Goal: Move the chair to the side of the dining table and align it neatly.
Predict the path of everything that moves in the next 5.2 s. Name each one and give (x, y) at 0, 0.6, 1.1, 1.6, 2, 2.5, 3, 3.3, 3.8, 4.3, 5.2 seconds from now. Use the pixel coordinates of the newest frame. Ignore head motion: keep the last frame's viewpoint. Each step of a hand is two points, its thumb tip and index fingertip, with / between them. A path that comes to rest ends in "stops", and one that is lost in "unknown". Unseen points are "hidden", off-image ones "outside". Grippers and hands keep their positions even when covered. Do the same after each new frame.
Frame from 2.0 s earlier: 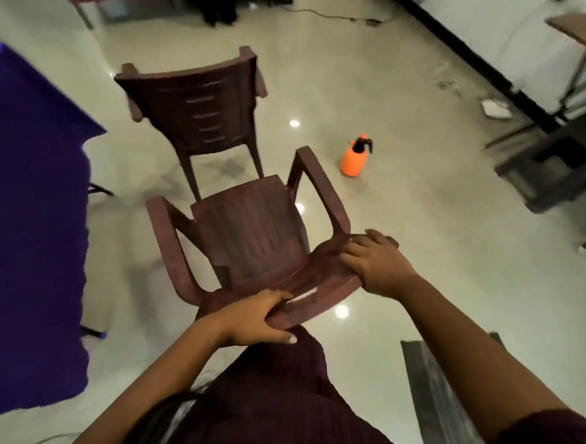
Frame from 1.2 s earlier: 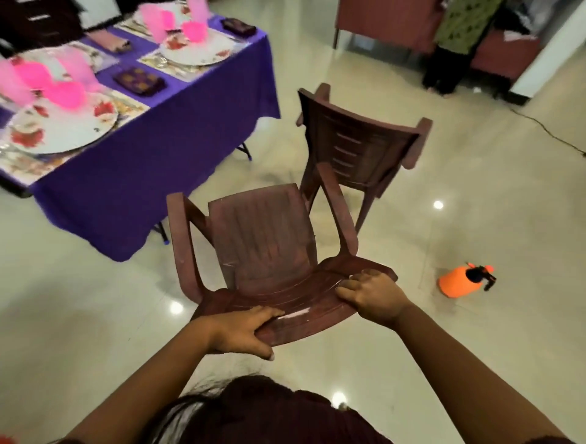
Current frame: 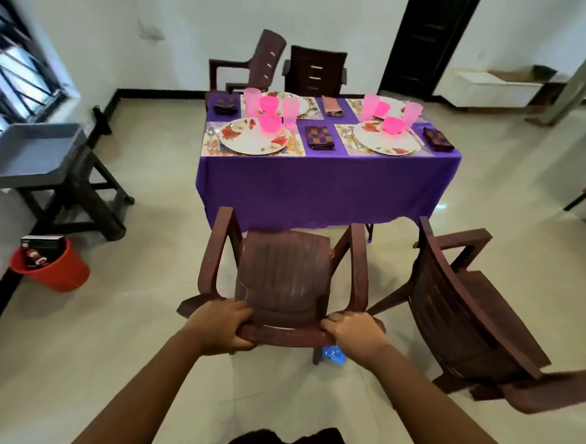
brown plastic armchair: (284, 286) (280, 277) (277, 259) (267, 241) (267, 242) (270, 240) (261, 238) stops
brown plastic armchair: (472, 325) (472, 325) (472, 325) (472, 325) (472, 325) (472, 325) (472, 325) (472, 325) (466, 317) (461, 314) (423, 265)
left hand: (260, 342)/(257, 317) (287, 330)/(270, 314) (286, 279)/(265, 273) (251, 249)/(247, 246) (260, 245)/(253, 239) (268, 250)/(253, 243) (305, 215)/(296, 201) (403, 244)/(421, 216) (433, 264)/(449, 258) (439, 264)/(445, 263) (484, 289)/(471, 284)
right hand: (333, 332)/(322, 322) (365, 334)/(351, 319) (348, 266)/(338, 267) (316, 237)/(306, 233) (320, 250)/(310, 237) (322, 237)/(311, 231) (366, 242)/(352, 206) (446, 277)/(464, 240) (484, 322)/(476, 303) (489, 326)/(476, 308) (535, 294)/(510, 281)

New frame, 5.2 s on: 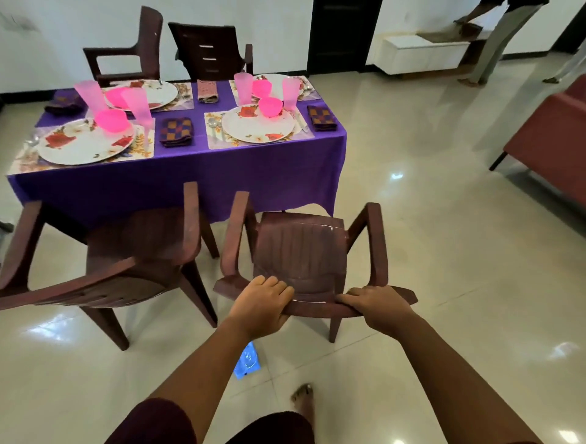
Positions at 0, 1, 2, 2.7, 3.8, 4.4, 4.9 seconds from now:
brown plastic armchair: (300, 265) (321, 214) (303, 199) (317, 197) (245, 255) stops
left hand: (288, 311)/(281, 305) (328, 256)/(318, 251) (329, 229)/(323, 190) (338, 199)/(314, 218) (395, 153)/(384, 147) (371, 128)/(364, 124) (337, 88)/(333, 83)
right hand: (357, 303)/(332, 291) (374, 233)/(361, 229) (352, 223)/(338, 189) (356, 230)/(348, 219) (424, 155)/(417, 145) (386, 109)/(379, 104) (349, 68)/(343, 65)

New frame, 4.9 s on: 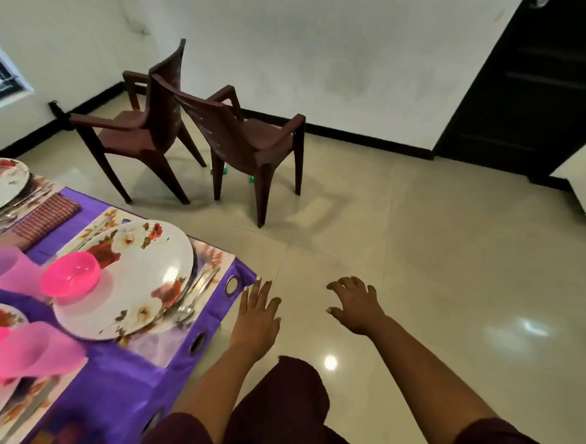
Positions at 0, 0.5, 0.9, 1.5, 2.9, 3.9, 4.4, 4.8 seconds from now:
brown plastic armchair: (243, 137) (243, 137) (243, 137) (243, 137) (227, 165) (227, 161) (243, 155) (243, 148)
left hand: (273, 329)/(274, 308) (261, 189)/(258, 175) (222, 124)/(211, 112) (184, 104)/(176, 81) (258, 162)/(248, 149) (255, 144)/(246, 142) (298, 130)/(290, 126) (301, 122)/(293, 115)
right hand: (329, 300)/(329, 277) (310, 168)/(306, 157) (267, 118)/(261, 112) (213, 102)/(209, 94) (285, 123)/(275, 126) (280, 108)/(273, 111) (280, 89)/(273, 93) (275, 84)/(272, 90)

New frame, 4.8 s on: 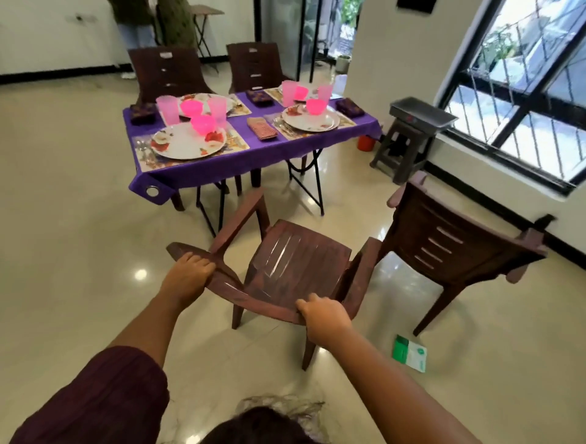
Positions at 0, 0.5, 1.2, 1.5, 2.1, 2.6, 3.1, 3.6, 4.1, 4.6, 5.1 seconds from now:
brown plastic armchair: (286, 273) (300, 283) (290, 268) (279, 252) (267, 237) (257, 229) (254, 232) (253, 233) (252, 229) stops
left hand: (194, 290)/(207, 279) (249, 343)/(262, 333) (285, 318)/(295, 309) (273, 291)/(280, 286) (259, 271)/(266, 264) (238, 241)/(242, 233) (240, 255)/(247, 248) (229, 257)/(240, 241) (277, 230)/(234, 212) (387, 191)/(381, 171) (429, 208)/(433, 199)
right hand: (315, 316)/(303, 303) (381, 315)/(364, 306) (387, 265)/(373, 255) (366, 245)/(355, 237) (351, 217)/(344, 215) (331, 209)/(324, 207) (330, 202)/(323, 203) (322, 201)/(316, 202) (333, 209)/(319, 182) (458, 219)/(463, 186) (497, 243)/(481, 224)

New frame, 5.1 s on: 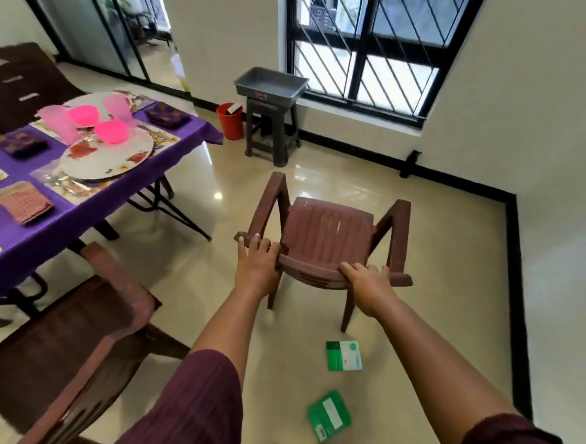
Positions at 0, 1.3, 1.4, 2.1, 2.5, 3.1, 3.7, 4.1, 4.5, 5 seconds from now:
brown plastic armchair: (78, 352) (78, 352) (78, 352) (78, 352) (78, 352) (78, 352) (78, 352) (78, 352) (78, 352) (54, 374)
brown plastic armchair: (325, 243) (247, 268) (235, 268) (211, 243) (205, 240) (201, 237) (198, 232) (207, 230) stops
left hand: (275, 265)/(277, 247) (251, 316)/(252, 297) (249, 307)/(252, 286) (216, 245)/(218, 225) (207, 236)/(212, 224) (202, 242)/(202, 220) (222, 251)/(206, 213) (213, 303)/(195, 258) outside/(2, 429) outside
right hand: (361, 287)/(339, 263) (335, 262)/(318, 256) (330, 255)/(311, 248) (282, 205)/(268, 201) (271, 199)/(260, 196) (272, 215)/(259, 190) (270, 218)/(255, 175) (256, 248)/(233, 213) (182, 359)/(141, 328) (52, 411)/(54, 405)

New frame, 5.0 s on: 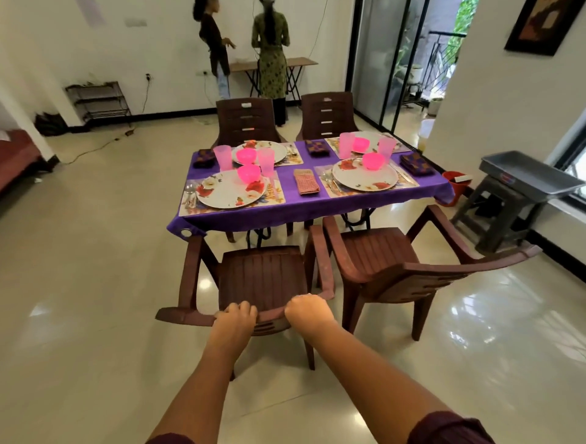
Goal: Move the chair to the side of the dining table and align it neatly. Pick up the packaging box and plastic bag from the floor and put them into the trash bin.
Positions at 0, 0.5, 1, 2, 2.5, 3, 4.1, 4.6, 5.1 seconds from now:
left hand: (225, 352)/(236, 335) (252, 308)/(256, 303) (251, 316)/(252, 306) outside outside outside outside outside outside
right hand: (300, 308)/(296, 306) (307, 304)/(304, 293) (318, 320)/(306, 286) outside outside outside outside outside outside

